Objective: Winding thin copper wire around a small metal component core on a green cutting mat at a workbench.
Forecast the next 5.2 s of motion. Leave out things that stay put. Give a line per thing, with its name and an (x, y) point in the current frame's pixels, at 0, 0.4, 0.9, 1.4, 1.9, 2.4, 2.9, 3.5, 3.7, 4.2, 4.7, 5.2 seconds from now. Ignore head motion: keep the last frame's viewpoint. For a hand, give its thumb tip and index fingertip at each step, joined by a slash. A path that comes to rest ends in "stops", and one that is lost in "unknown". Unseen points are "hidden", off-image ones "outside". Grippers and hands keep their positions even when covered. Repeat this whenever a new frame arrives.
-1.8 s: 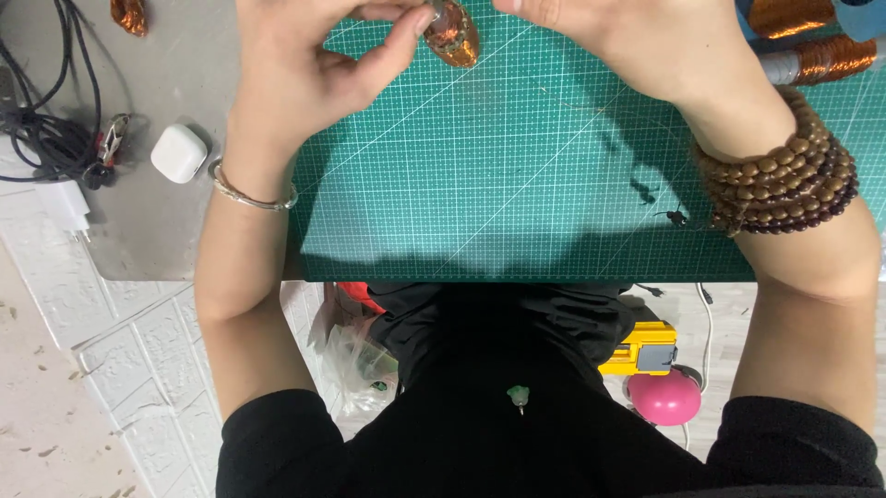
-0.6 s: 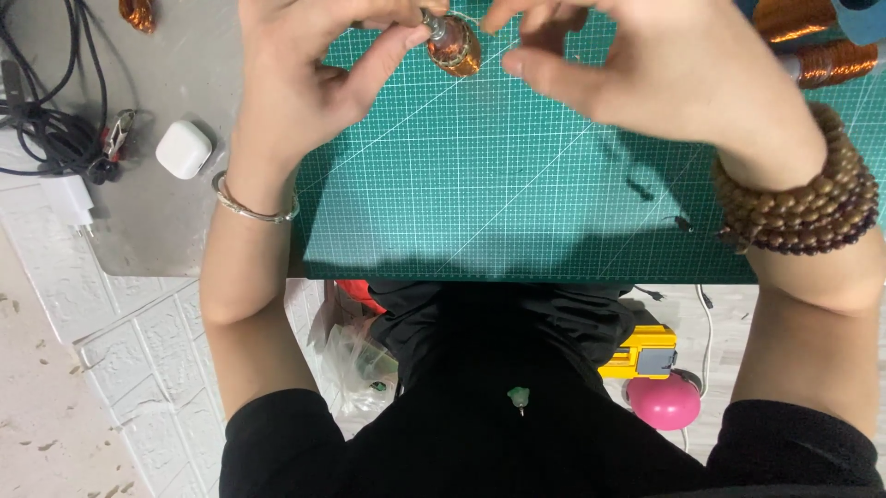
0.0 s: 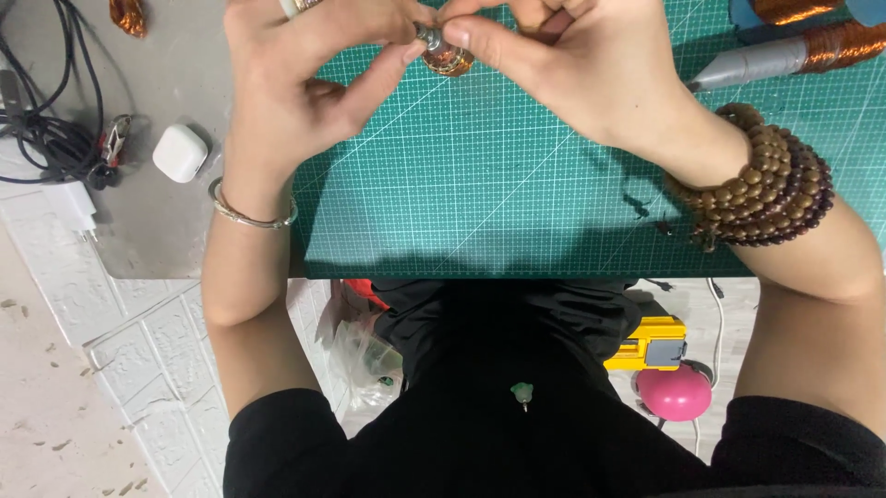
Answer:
small copper-wound metal core: (444, 50) (439, 49) (440, 50) (437, 50) (445, 52) (450, 53) (445, 54) (448, 60) (441, 57) (438, 62) (437, 66) (438, 72)
left hand: (419, 28)/(414, 34) (414, 25)/(395, 15) (418, 24)/(402, 28) (420, 23)/(403, 32) (422, 29)/(410, 34) (457, 61)/(422, 45) (426, 37)/(411, 24) (433, 42)/(413, 33) (414, 30)/(411, 27) (412, 36)/(418, 27) (418, 43)/(414, 37) (430, 52)/(429, 48)
right hand: (460, 27)/(458, 17) (456, 32)/(503, 48) (451, 35)/(448, 23) (449, 47)/(443, 36) (474, 19)/(577, 56) (470, 17)/(527, 56) (474, 16)/(581, 45) (473, 24)/(571, 48) (474, 27)/(516, 43) (483, 20)/(552, 44) (482, 39)/(490, 36) (460, 56)/(438, 12)

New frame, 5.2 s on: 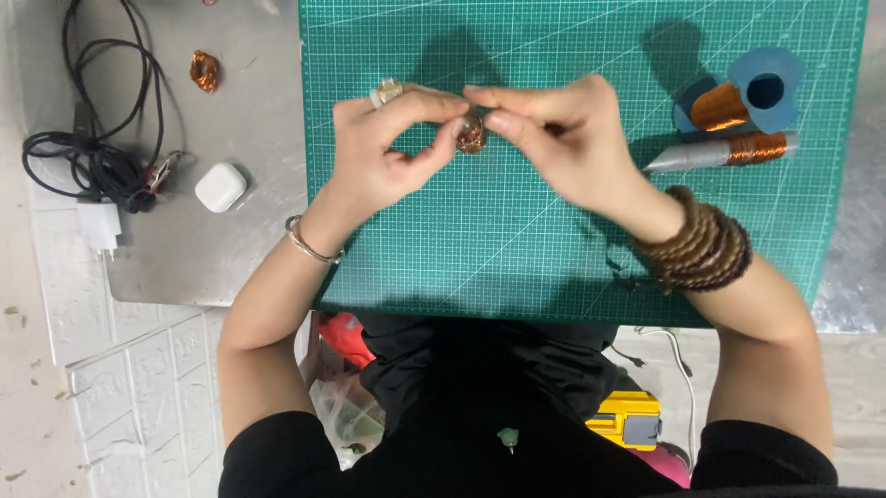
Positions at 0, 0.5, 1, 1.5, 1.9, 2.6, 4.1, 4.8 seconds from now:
left hand: (466, 119)/(466, 116) (471, 127)/(472, 121) (473, 133)/(469, 116) (474, 135)/(470, 122) (479, 139)/(480, 127) (467, 115)/(464, 113) (485, 145)/(473, 133) (488, 154)/(472, 143)
right hand: (489, 123)/(476, 93) (487, 122)/(490, 110) (484, 128)/(488, 112) (482, 135)/(486, 118) (484, 128)/(477, 115) (518, 123)/(513, 127) (482, 129)/(480, 125) (478, 136)/(473, 142)

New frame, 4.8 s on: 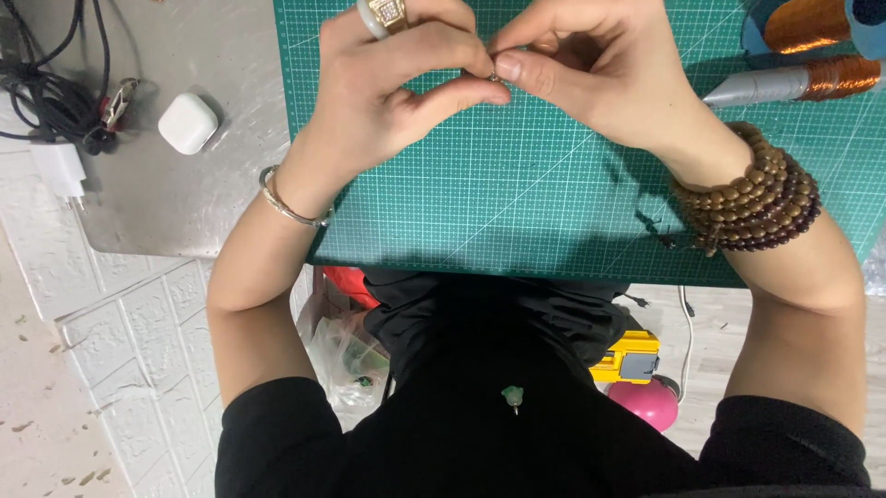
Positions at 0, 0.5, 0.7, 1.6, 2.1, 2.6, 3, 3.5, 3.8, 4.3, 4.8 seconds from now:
small copper-wound metal core: (493, 73) (489, 63) (491, 62) (490, 49) (482, 59) (487, 57) (487, 38) (486, 32) (484, 38) (483, 58) (481, 55)
left hand: (511, 88)/(489, 71) (512, 87)/(474, 69) (512, 85)/(475, 66) (510, 62)/(488, 53) (502, 47)/(479, 48) (486, 36)/(477, 15) (493, 51)/(479, 30) (491, 51)/(479, 32) (494, 40)/(486, 26) (480, 31)/(499, 7) (484, 27)/(474, 44)
right hand: (496, 61)/(490, 69) (490, 51)/(486, 52) (491, 44)/(489, 52) (519, 19)/(551, 50) (518, 43)/(513, 32) (508, 49)/(499, 41) (495, 75)/(486, 54) (494, 79)/(483, 55) (507, 56)/(494, 35) (512, 53)/(498, 46) (519, 39)/(508, 35)

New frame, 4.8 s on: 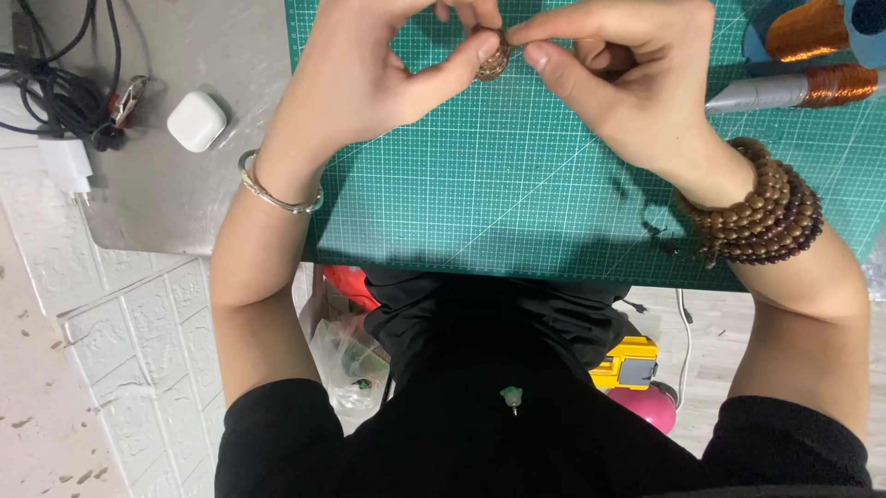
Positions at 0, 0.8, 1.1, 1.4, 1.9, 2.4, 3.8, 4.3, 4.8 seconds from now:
left hand: (496, 31)/(486, 47) (508, 15)/(494, 48) (510, 24)/(487, 53) (503, 19)/(496, 50) (493, 41)/(486, 49) (497, 46)/(489, 47) (489, 24)/(478, 44) (498, 36)/(495, 48) (495, 54)/(492, 56)
right hand: (528, 43)/(518, 40) (501, 34)/(503, 31) (501, 49)/(507, 42) (504, 40)/(506, 34) (500, 67)/(494, 51) (496, 56)/(501, 44) (515, 26)/(543, 40) unknown

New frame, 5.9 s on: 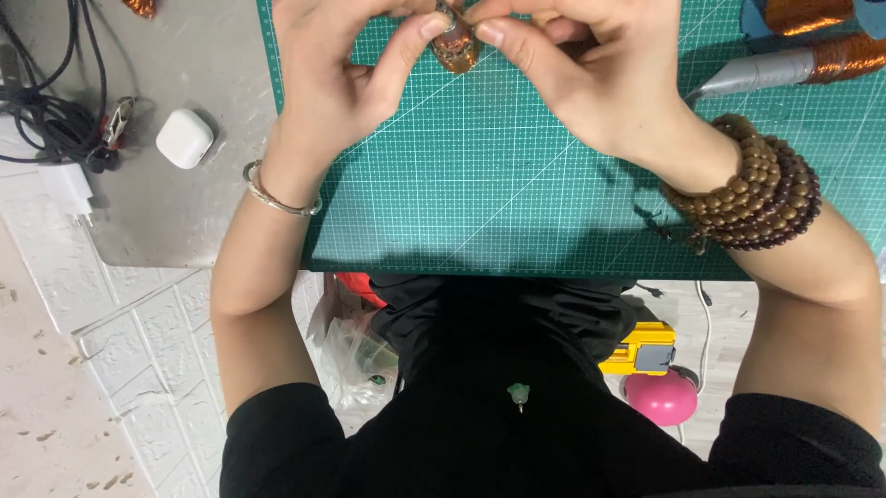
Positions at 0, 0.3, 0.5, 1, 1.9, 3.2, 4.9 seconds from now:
small copper-wound metal core: (454, 43) (457, 45) (459, 47) (459, 51) (481, 42) (467, 48) (466, 44)
left hand: (439, 10)/(431, 15) (443, 16)/(440, 11) (451, 23)/(440, 16) (462, 37)/(447, 31) (487, 25)/outside (452, 22)/outside (475, 24)/(479, 34)
right hand: (486, 24)/(478, 12) (483, 27)/(474, 18) (485, 28)/(474, 19) (477, 50)/(467, 28) outside/(512, 11) (489, 33)/(480, 23) (499, 30)/(484, 27)

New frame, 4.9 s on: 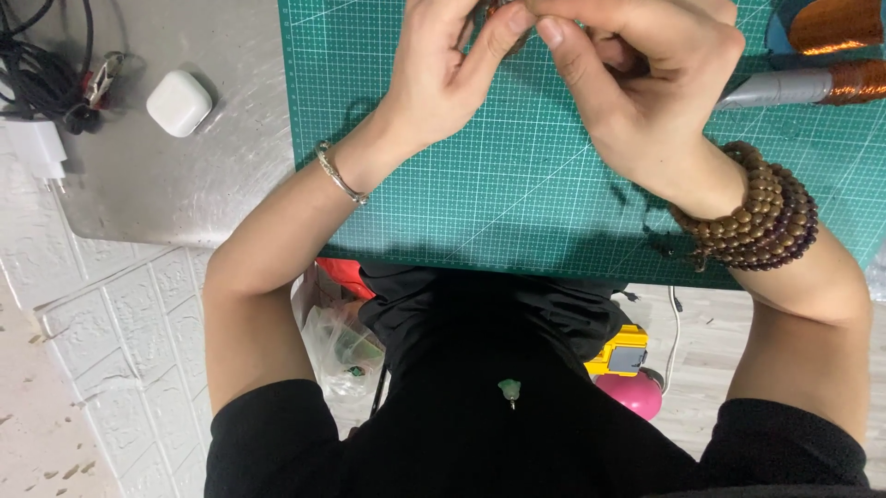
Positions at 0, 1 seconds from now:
right hand: (550, 15)/(533, 10) (563, 13)/(577, 46)

